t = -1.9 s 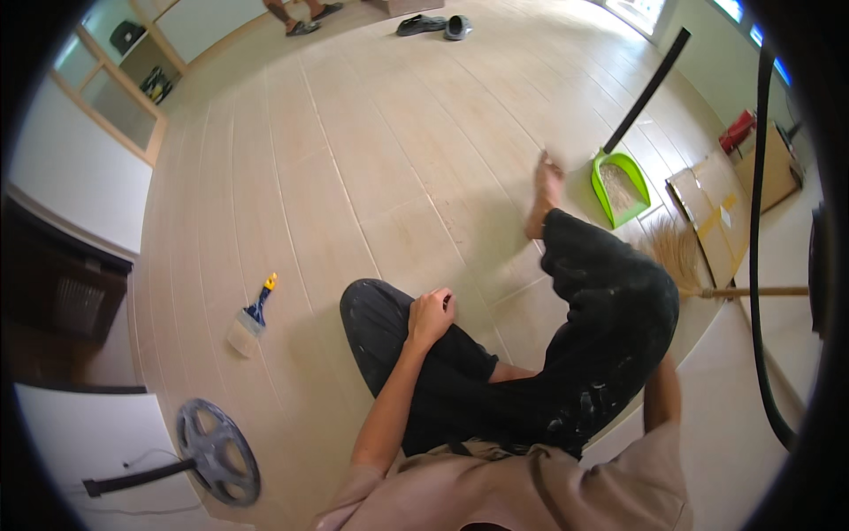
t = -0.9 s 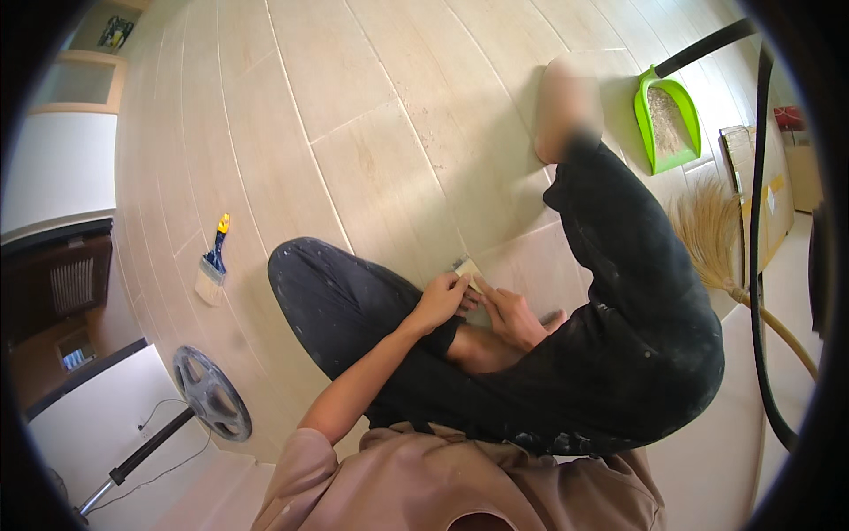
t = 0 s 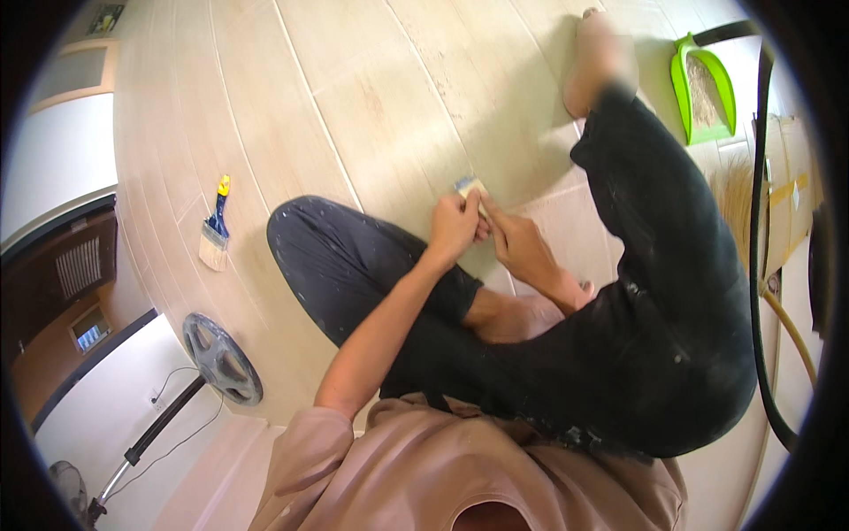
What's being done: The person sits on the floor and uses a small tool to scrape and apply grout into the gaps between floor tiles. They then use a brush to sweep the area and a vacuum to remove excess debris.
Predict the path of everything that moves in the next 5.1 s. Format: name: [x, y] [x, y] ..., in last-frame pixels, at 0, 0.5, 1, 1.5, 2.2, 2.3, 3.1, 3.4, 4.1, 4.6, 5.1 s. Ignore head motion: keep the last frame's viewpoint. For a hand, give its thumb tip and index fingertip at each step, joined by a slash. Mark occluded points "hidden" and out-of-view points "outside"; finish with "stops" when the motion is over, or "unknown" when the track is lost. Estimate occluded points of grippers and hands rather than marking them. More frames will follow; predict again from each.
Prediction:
small scraper with cream handle: [476, 199] [466, 168] [464, 168] [464, 169] [444, 114] [437, 107] [400, 71] [329, 154] [335, 182] stops
paintbrush with blue and yellow handle: [216, 226] [216, 226] [216, 226] [216, 226] [216, 226] [216, 226] [216, 226] [216, 226] [202, 145] [311, 93] [445, 15]
left hand: [477, 182]/[480, 212] [470, 162]/[474, 193] [466, 158]/[474, 189] [466, 154]/[472, 183] [446, 112]/[454, 133] [439, 100]/[449, 121] [369, 64]/[381, 83] [327, 128]/[336, 141] [228, 147]/[216, 132] [318, 101]/[300, 83] [316, 117]/[301, 102]
right hand: [494, 221]/[481, 186] [488, 199]/[473, 166] [487, 199]/[473, 163] [487, 195]/[473, 161] [467, 144]/[452, 118] [458, 130]/[443, 105] [467, 126]/[454, 106] [529, 221]/[523, 193] [723, 102]/[719, 58] [330, 105]/[346, 97] [435, 31]/[447, 41]

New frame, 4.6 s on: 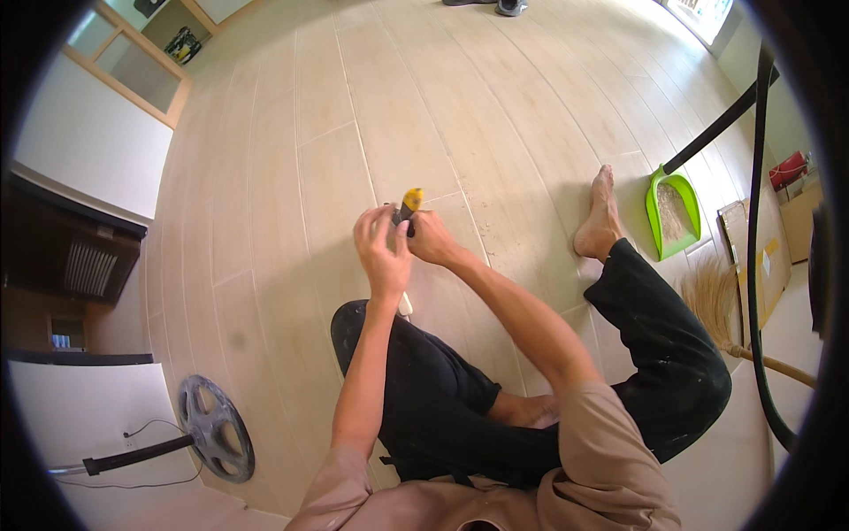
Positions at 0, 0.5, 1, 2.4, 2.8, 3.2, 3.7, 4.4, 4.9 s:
paintbrush with blue and yellow handle: [403, 216] [497, 176] [504, 161] [497, 125] [521, 200] [525, 213] [532, 223] [535, 247] [518, 258]
left hand: [404, 225]/[394, 206] [388, 237]/[380, 221] [374, 244]/[365, 231] [385, 240]/[378, 229] [387, 235]/[381, 223] [380, 246]/[374, 235] [387, 245]/[383, 235] [391, 241]/[388, 231] [395, 239]/[392, 229]
right hand: [401, 230]/[411, 227] [483, 186]/[489, 195] [494, 169]/[500, 175] [493, 125]/[498, 131] [510, 208]/[512, 209] [520, 226]/[527, 226] [527, 235]/[535, 235] [529, 268]/[542, 264] [515, 266]/[534, 269]

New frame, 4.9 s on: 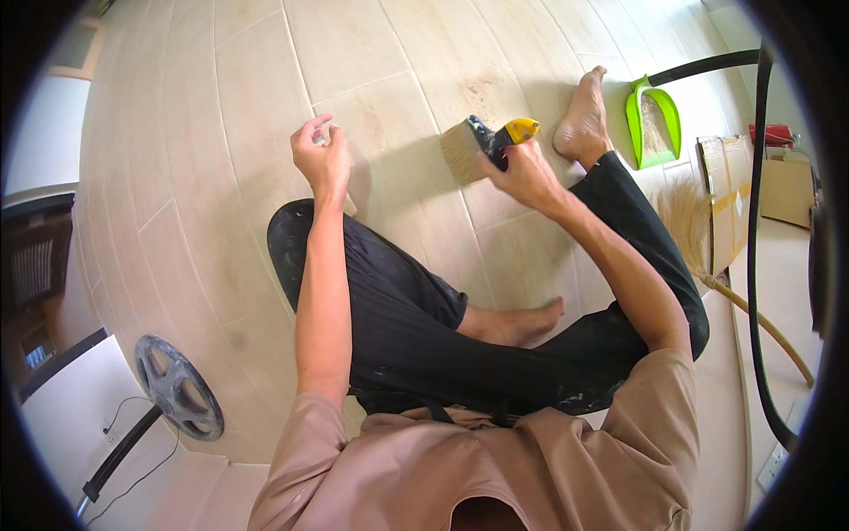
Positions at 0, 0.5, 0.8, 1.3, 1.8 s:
paintbrush with blue and yellow handle: [488, 143] [481, 126] [474, 127] [454, 70] [480, 95]
right hand: [483, 153]/[505, 159] [471, 142]/[496, 152] [469, 136]/[494, 145] [440, 85]/[458, 74] [466, 113]/[483, 106]

